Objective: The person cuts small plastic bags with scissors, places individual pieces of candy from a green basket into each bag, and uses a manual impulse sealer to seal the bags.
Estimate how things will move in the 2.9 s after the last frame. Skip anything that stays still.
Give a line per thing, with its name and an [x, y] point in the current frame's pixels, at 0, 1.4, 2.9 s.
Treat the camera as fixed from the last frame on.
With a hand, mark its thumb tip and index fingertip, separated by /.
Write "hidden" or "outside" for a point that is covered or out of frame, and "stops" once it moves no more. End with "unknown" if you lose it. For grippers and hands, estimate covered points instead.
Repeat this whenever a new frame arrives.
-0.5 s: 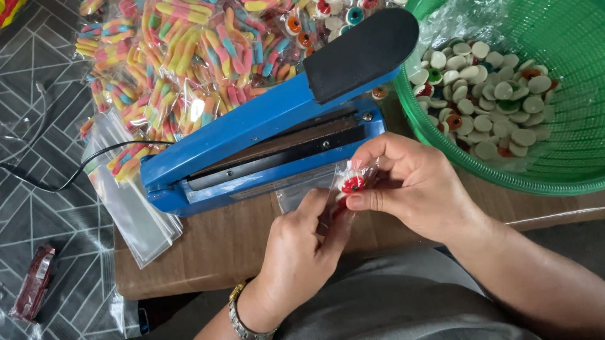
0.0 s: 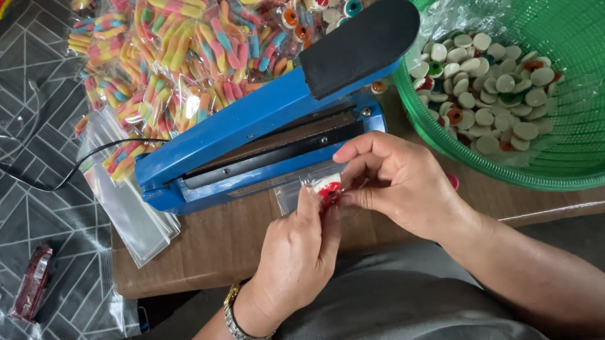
small clear bag of red eyeball candies: [326, 196] [352, 208] [355, 208]
left hand: [337, 214]/[324, 204] [354, 232]/[370, 239] [363, 244]/[356, 239]
right hand: [340, 199]/[337, 163] [345, 198]/[339, 175] [352, 201]/[341, 175]

